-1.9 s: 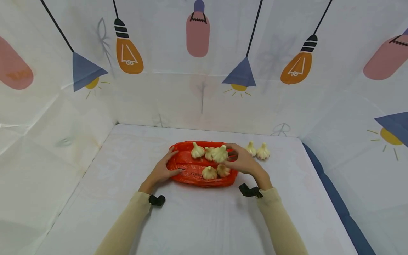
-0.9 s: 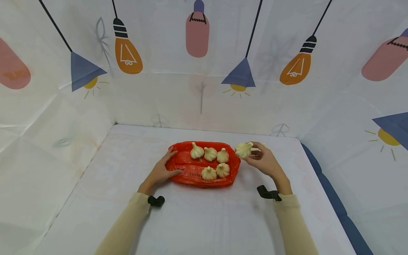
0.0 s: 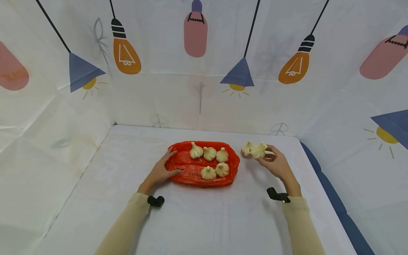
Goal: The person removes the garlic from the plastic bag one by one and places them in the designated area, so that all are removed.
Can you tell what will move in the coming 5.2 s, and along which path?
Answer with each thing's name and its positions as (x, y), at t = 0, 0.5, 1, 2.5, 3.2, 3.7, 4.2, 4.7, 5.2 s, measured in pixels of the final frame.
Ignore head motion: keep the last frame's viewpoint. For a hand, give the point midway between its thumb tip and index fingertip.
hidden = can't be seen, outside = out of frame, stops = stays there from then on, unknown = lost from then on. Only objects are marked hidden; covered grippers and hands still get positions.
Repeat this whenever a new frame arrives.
garlic bulb: (258, 152) (268, 153) (273, 154) stops
right hand: (262, 153) (272, 155) (278, 156) (281, 157) (281, 157) (280, 157) (282, 157) (278, 148) (256, 143)

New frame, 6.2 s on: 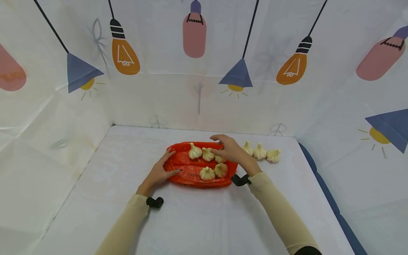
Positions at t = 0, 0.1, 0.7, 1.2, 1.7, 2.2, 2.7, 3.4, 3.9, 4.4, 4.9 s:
garlic bulb: (195, 152) (195, 152) (195, 152) (194, 152) (187, 154) (186, 155) (185, 154) (185, 154) (185, 153) (184, 151) (188, 149)
right hand: (211, 146) (207, 146) (194, 147) (190, 152) (184, 155) (184, 154) (184, 154) (185, 155) (185, 154) (185, 152) (190, 150)

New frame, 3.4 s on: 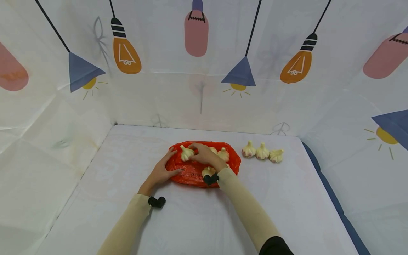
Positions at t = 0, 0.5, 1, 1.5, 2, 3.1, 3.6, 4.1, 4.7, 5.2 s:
garlic bulb: (187, 154) (186, 153) (186, 151) (190, 149) (203, 147) (252, 148) (272, 152) (287, 151) (294, 155) (293, 158)
right hand: (187, 154) (187, 154) (187, 151) (191, 150) (206, 149) (259, 151) (280, 156) (294, 155) (302, 158) (301, 160)

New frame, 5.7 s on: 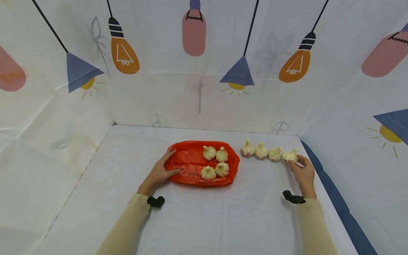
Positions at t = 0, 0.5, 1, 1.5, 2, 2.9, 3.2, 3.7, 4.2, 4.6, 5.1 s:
right hand: (297, 159) (295, 157) (294, 156) (294, 156) (294, 156) (279, 145) (260, 145) (233, 146) (211, 157) (206, 164) (206, 168)

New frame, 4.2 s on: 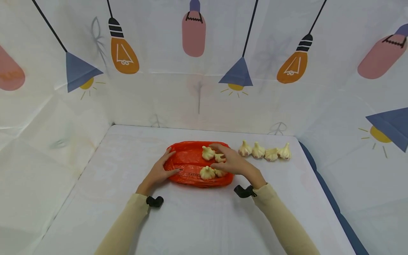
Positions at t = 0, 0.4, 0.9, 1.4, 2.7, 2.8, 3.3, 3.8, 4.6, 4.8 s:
garlic bulb: (207, 173) (207, 173) (207, 173) (206, 173) (200, 173) (200, 173) (199, 174) (198, 173) (201, 168) (203, 166)
right hand: (210, 157) (205, 164) (205, 168) (206, 171) (202, 176) (202, 175) (200, 177) (200, 175) (203, 169) (204, 168)

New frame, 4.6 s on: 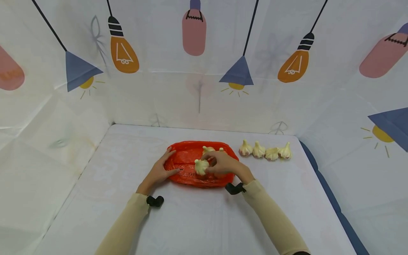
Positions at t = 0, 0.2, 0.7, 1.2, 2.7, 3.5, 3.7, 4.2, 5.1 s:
garlic bulb: (201, 167) (203, 166) (207, 160) (218, 150) (243, 149) (246, 157) (246, 158) (246, 161) (245, 162)
right hand: (204, 168) (204, 167) (209, 162) (222, 151) (248, 152) (251, 161) stops

